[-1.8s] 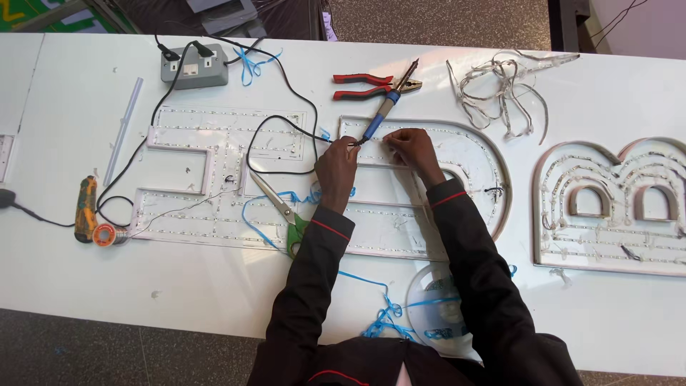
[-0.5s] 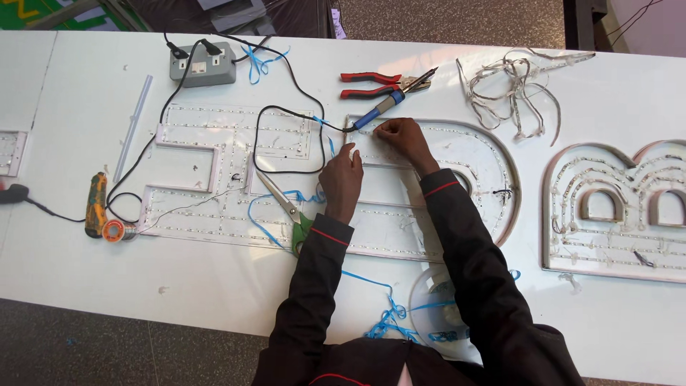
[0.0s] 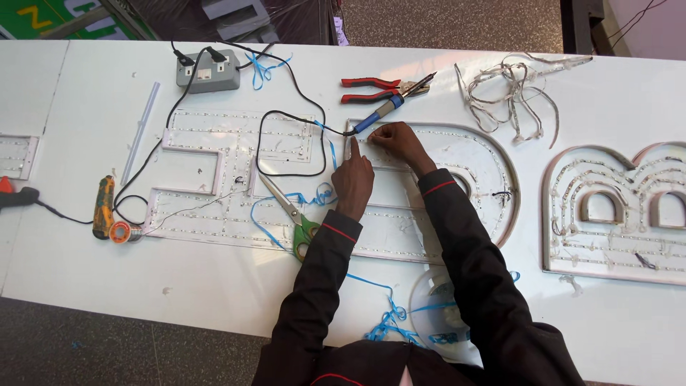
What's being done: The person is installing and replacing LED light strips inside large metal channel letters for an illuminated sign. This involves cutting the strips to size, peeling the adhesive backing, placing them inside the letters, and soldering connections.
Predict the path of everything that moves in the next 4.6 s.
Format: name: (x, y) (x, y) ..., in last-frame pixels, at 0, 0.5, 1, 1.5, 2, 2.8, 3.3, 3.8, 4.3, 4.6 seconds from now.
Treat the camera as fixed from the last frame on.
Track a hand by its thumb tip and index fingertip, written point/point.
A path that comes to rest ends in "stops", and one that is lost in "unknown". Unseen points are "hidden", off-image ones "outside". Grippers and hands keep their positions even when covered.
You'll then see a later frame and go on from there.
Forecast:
white LED strip: (364, 140) (365, 144) (368, 146) (384, 142) (395, 147) (395, 146) (396, 147) (396, 149) (404, 150) (414, 153)
left hand: (364, 159)/(353, 141) (366, 157)/(355, 145) (380, 158)/(355, 145) (379, 157)/(354, 145) (382, 157)/(355, 146) (381, 158)/(355, 145) (381, 158)/(355, 145) (382, 158)/(355, 146) (423, 174)/(395, 149) (431, 177)/(400, 152)
right hand: (371, 139)/(372, 141) (370, 139)/(373, 141) (373, 148)/(378, 148) (404, 139)/(408, 144) (413, 145)/(425, 151) (416, 141)/(425, 150) (413, 142)/(424, 149) (414, 147)/(424, 153) (412, 146)/(424, 153) (421, 156)/(424, 157)

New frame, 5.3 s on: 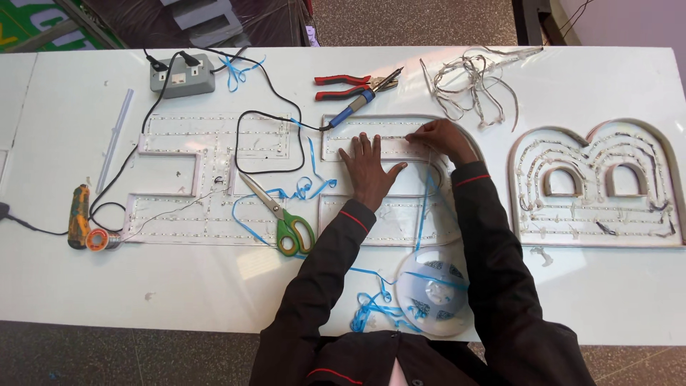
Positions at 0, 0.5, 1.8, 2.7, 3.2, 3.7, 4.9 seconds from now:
white LED strip: (394, 137) (398, 137) (419, 134) (422, 137) (428, 133) (419, 136) (444, 146)
left hand: (406, 164)/(377, 139) (407, 166)/(377, 139) (435, 167)/(416, 142) (428, 153)/(410, 138) (425, 143)/(423, 142) (400, 135)/(388, 151) (436, 164)/(430, 141)
right hand: (411, 134)/(415, 141) (415, 135)/(421, 143) (429, 131)/(433, 131) (435, 135)/(434, 138) (432, 130)/(436, 131) (431, 135)/(436, 138) (453, 150)/(455, 160)

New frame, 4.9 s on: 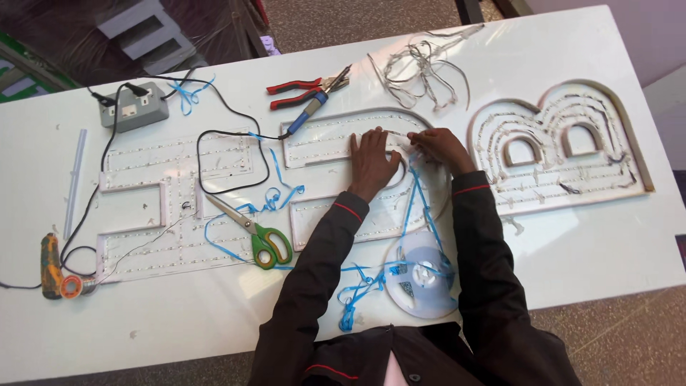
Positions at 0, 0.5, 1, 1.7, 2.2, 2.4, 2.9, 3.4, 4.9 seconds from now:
white LED strip: (400, 134) (413, 135) (411, 195) (442, 179) (433, 189) (425, 190) (449, 188) (455, 197) (401, 119)
translucent plastic LED reel: (423, 274) (423, 274) (423, 274) (388, 250) (384, 220) (390, 220) (335, 295) (348, 292) (348, 292)
tangled blue adhesive backing: (360, 289) (360, 289) (360, 289) (327, 281) (348, 245) (360, 234) (372, 261) (384, 268) (393, 261)
left hand: (395, 153)/(387, 132) (398, 158)/(387, 126) (406, 244)/(392, 216) (296, 289)/(301, 298) (346, 235)/(331, 238) (370, 225)/(356, 228) (342, 249)/(342, 251) (405, 204)/(399, 203) (383, 124)/(386, 123)
right hand: (409, 136)/(413, 146) (430, 139)/(444, 128) (403, 216)/(403, 226) (457, 194)/(451, 205) (453, 205)/(442, 215) (439, 220)/(427, 207) (459, 219)/(457, 204) (474, 216)/(462, 214) (417, 111)/(414, 123)

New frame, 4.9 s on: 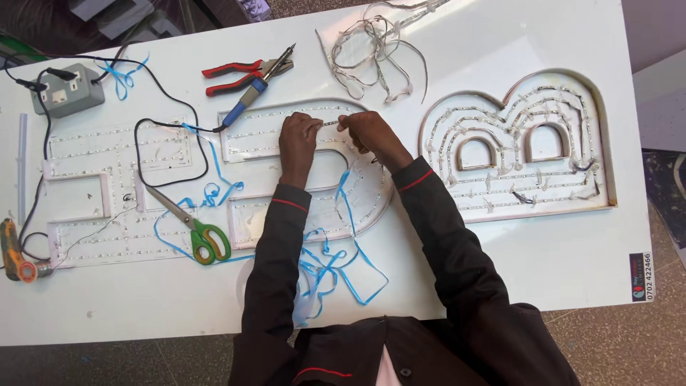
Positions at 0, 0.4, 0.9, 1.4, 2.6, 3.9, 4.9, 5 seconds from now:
white LED strip: (331, 123) (344, 128) (340, 128) (347, 131) (356, 142) (366, 157) (368, 176) (369, 173)
left hand: (317, 124)/(321, 123) (318, 132)/(324, 123) (335, 146)/(322, 127) (353, 154)/(338, 129) (365, 166)/(351, 133) (363, 140)/(354, 134) (363, 147)/(356, 136) (357, 145)/(357, 138)
right hand: (343, 119)/(339, 133) (365, 127)/(367, 132) (363, 128)/(364, 134) (363, 130)/(365, 142) (361, 143)/(364, 161) (373, 166)/(378, 185) (376, 191)/(363, 202) (381, 190)/(368, 200)

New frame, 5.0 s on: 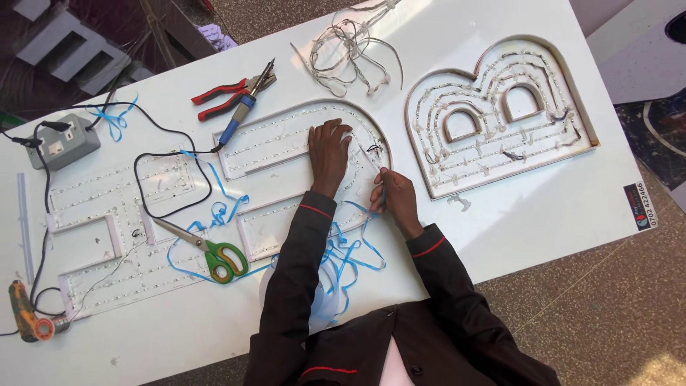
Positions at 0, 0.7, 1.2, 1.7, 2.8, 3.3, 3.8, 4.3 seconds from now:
white LED strip: (369, 159) (369, 159) (370, 162) (369, 165) (370, 182) (371, 180) (362, 202) (371, 187)
left hand: (352, 136)/(350, 130) (355, 130)/(348, 133) (362, 135)/(348, 132) (369, 144)/(350, 132) (373, 186)/(369, 190) (375, 194)/(373, 195) (343, 256)/(344, 273) (372, 195)/(363, 193)
right hand: (383, 170)/(373, 183) (381, 173)/(373, 189) (377, 178)/(371, 194) (372, 181)/(368, 202) (369, 226)/(376, 201) (382, 170)/(369, 156) (386, 185)/(370, 166) (384, 185)/(367, 167)

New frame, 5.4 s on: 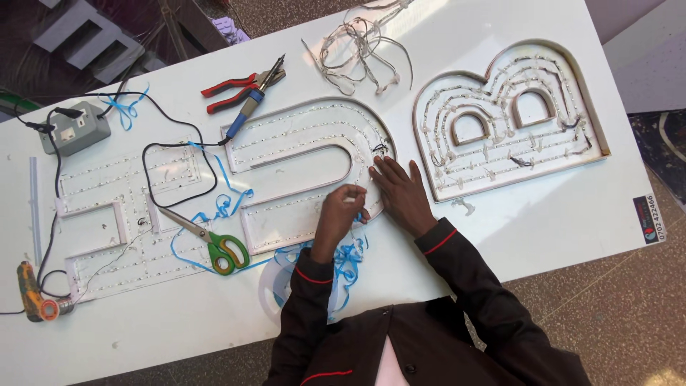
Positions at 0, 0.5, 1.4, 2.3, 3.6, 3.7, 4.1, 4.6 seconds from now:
white LED strip: (367, 182) (362, 195) (334, 210) (343, 203) (343, 208) (347, 209) (341, 211) (335, 209)
left hand: (364, 198)/(366, 193) (351, 213)/(355, 206) (288, 240)/(298, 230) (340, 211)/(340, 209) (327, 225)/(329, 223) (334, 229)/(336, 226) (323, 226)/(326, 222) (317, 220)/(320, 215)
right hand: (384, 188)/(368, 172) (372, 192)/(366, 175) (347, 212)/(367, 184) (341, 209)/(366, 182) (347, 209)/(362, 185) (346, 210)/(362, 185) (351, 207)/(361, 185) (338, 213)/(353, 191)

